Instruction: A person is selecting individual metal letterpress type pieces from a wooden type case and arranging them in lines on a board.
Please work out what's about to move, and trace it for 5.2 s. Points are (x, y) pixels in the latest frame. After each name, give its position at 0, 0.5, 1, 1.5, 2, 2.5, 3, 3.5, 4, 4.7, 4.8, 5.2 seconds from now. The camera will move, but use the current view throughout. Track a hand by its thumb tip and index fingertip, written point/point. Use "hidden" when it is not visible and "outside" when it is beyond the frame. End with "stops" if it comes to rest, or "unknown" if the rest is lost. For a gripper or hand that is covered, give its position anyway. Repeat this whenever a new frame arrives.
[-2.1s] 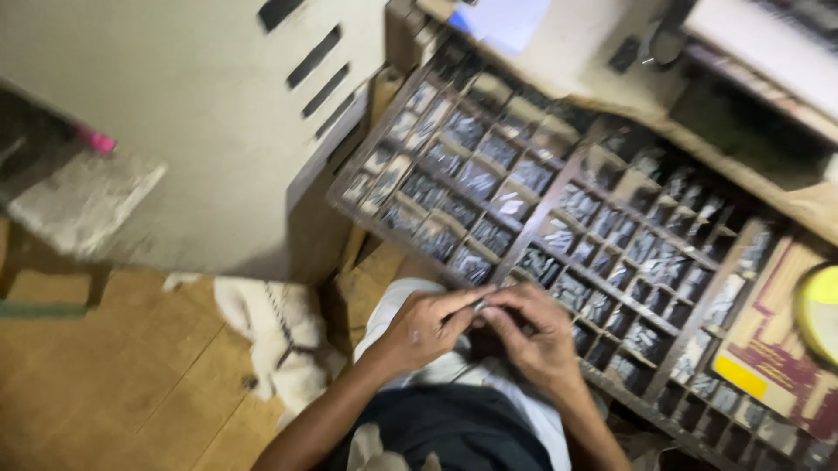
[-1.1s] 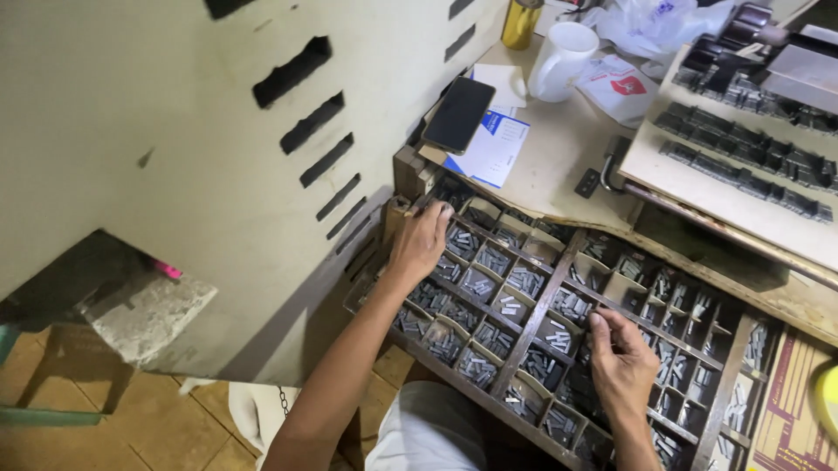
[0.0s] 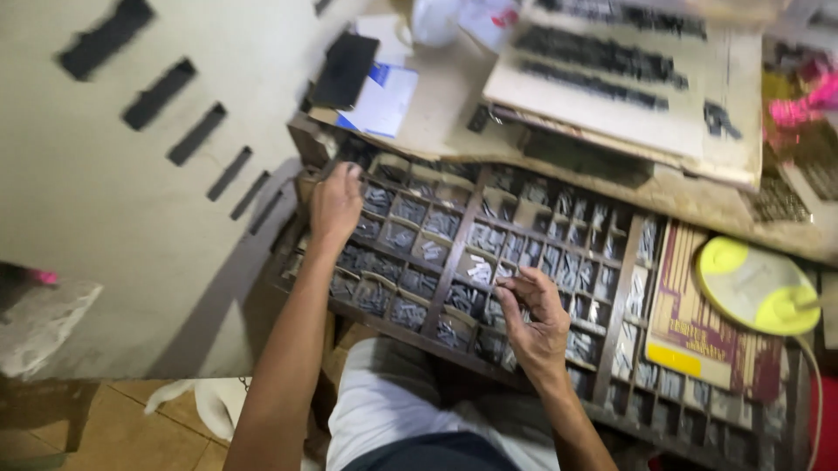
long line of metal type: (596, 86) (596, 86) (596, 86) (596, 86) (596, 86) (596, 86) (596, 86) (596, 86) (596, 86) (596, 86) (596, 86) (617, 112)
small bunch of metal type pieces: hidden (405, 325) (402, 353) (419, 351) (409, 347) (393, 352) (383, 342) hidden hidden hidden hidden hidden
left hand: (357, 175)/(360, 175) (408, 329)/(421, 324) (400, 355)/(424, 338) (416, 354)/(431, 339) (408, 352)/(422, 334) (392, 355)/(412, 336) (378, 345)/(390, 312) (412, 366)/(422, 328) (420, 336)/(426, 316) (481, 195)/(483, 155) (522, 139)/(528, 102) (564, 121)/(562, 100)
right hand: (504, 291)/(524, 263) (495, 328)/(502, 310) (416, 261)/(414, 252) (425, 352)/(420, 337) (430, 300)/(427, 298) (347, 249)/(346, 245) (408, 294)/(400, 287) (409, 362)/(403, 351) (512, 339)/(514, 318) (691, 134)/(702, 112) (689, 140)/(689, 116) (673, 132)/(663, 127)

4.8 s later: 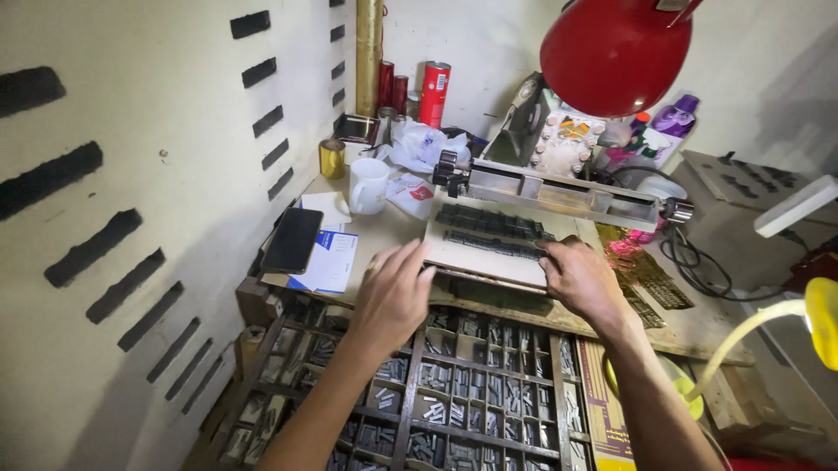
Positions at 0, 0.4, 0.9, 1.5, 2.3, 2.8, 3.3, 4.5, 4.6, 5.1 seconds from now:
long line of metal type: (492, 245) (492, 248) (491, 259) (493, 262) (484, 266) stops
short row of metal type pieces: hidden hidden hidden hidden (420, 233) (446, 252) (455, 252) hidden hidden hidden
left hand: (428, 273)/(428, 246) (457, 257)/(453, 242) (457, 266)/(453, 247) (452, 258)/(455, 239) (423, 234)/(424, 226) (446, 253)/(446, 242) (452, 253)/(449, 240) (446, 245)/(452, 231) (420, 249)/(427, 235) (398, 298)/(403, 282)
right hand: (544, 263)/(541, 247) (532, 259)/(526, 256) (537, 273)/(524, 254) (545, 274)/(537, 258) (511, 274)/(503, 260) (564, 242)/(549, 242) (515, 273)/(507, 264) (555, 258)/(550, 258) (546, 256)/(540, 253) (496, 267)/(492, 261)

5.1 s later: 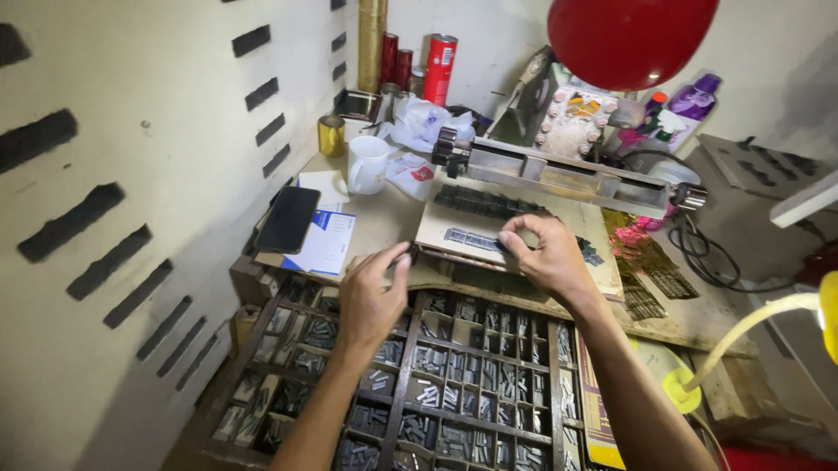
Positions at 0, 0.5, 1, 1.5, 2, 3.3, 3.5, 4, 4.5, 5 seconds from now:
short row of metal type pieces: hidden hidden hidden hidden hidden (417, 453) (418, 453) (415, 454) (368, 459) (355, 447)
left hand: (406, 268)/(411, 252) (342, 396)/(343, 380) (345, 407)/(345, 388) (348, 411)/(349, 388) (347, 405)/(347, 386) (418, 459)/(420, 436) (417, 461)/(419, 436) (417, 461)/(421, 442) (376, 456)/(381, 447) (362, 447)/(370, 439)
right hand: (505, 240)/(501, 233) (577, 243)/(570, 239) (538, 259)/(531, 228) (550, 260)/(540, 228) (541, 256)/(549, 248) (428, 463)/(425, 439) (426, 463)/(424, 441) (427, 459)/(427, 450) (382, 323)/(380, 327) (373, 346)/(381, 311)

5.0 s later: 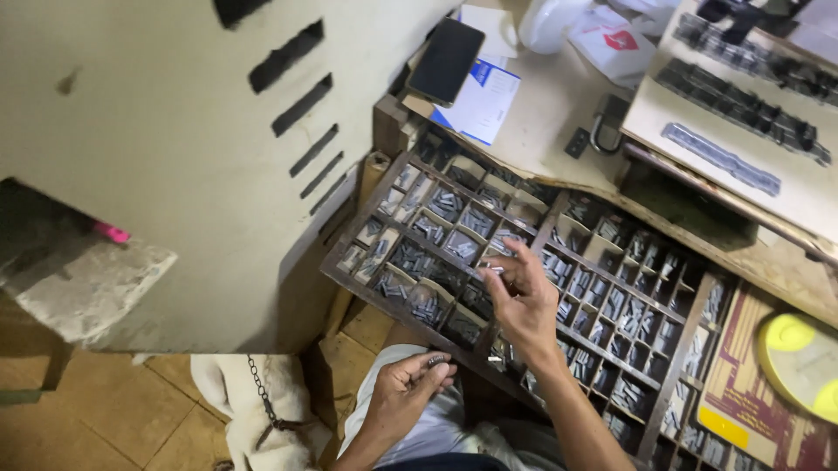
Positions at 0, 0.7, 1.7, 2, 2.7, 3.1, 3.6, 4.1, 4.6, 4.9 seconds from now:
short row of metal type pieces: (436, 361) (441, 360) (426, 374) (424, 367) (458, 354) (460, 355) (449, 350) (445, 351) (448, 352) (441, 342)
left hand: (445, 367)/(452, 357) (440, 366)/(451, 347) (437, 375)/(441, 366) (431, 369)/(438, 359) (453, 360)/(463, 341) (452, 363)/(463, 342) (452, 358)/(462, 338) (457, 357)/(462, 338) (448, 354)/(460, 339) (440, 350)/(455, 329)
right hand: (484, 272)/(506, 236) (453, 273)/(452, 251) (596, 315)/(591, 315) (605, 254)/(607, 251) (472, 341)/(465, 331) (469, 359)/(466, 353) (500, 219)/(505, 207) (491, 319)/(523, 285) (465, 232)/(458, 239) (473, 230)/(470, 218)

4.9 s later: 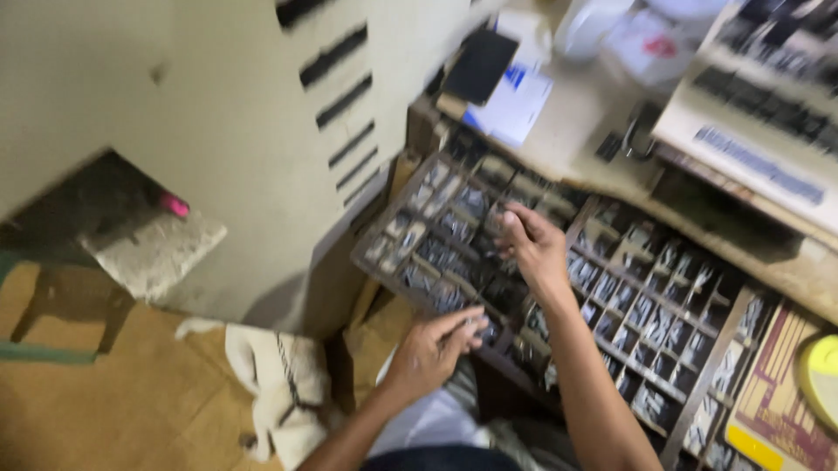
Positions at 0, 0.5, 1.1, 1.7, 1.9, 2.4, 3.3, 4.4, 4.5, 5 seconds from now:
short row of metal type pieces: (471, 321) (487, 335) hidden hidden hidden hidden hidden hidden hidden hidden
left hand: (470, 326)/(485, 310) (480, 341)/(495, 321) (487, 303)/(499, 280) (489, 304)/(500, 282) (490, 304)/(501, 282) (488, 303)/(499, 281) (522, 357)/(544, 327) (475, 309)/(480, 286) (474, 308)/(479, 285) (478, 300)/(483, 282)
right hand: (507, 218)/(505, 208) (485, 344)/(485, 327) (662, 372)/(667, 365) (676, 388)/(674, 377) (675, 388)/(671, 378) (680, 389)/(679, 379) (532, 359)/(537, 342) (775, 208)/(775, 183) (771, 203)/(768, 187) (791, 217)/(804, 189)

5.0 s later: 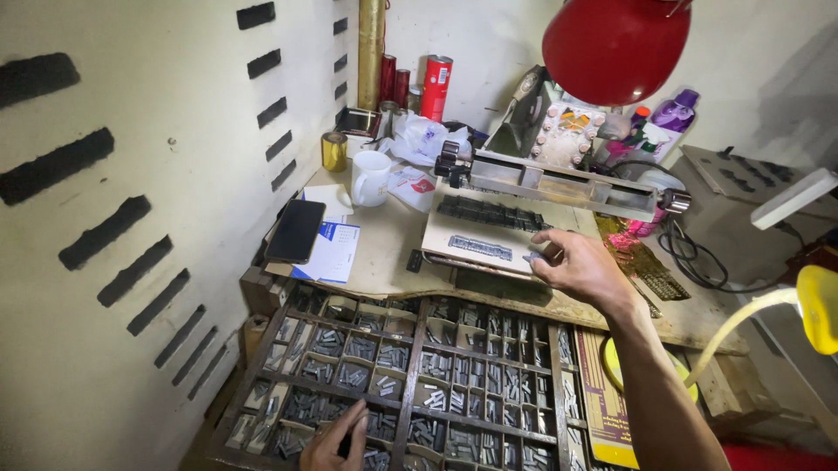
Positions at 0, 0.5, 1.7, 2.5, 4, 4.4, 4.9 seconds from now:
short row of metal type pieces: hidden hidden (437, 454) (370, 464) (390, 455) (391, 458) outside
left hand: (368, 417)/(368, 398) (450, 420)/(457, 382) (432, 462)/(440, 438) (377, 462)/(384, 455) (384, 458)/(392, 434) (387, 462)/(394, 443) outside/(368, 460)
right hand: (532, 264)/(532, 245) (466, 411)/(462, 397) (447, 458)/(445, 446) (410, 338)/(413, 324) (393, 458)/(391, 444) (404, 454)/(402, 446) (364, 319)/(363, 324)

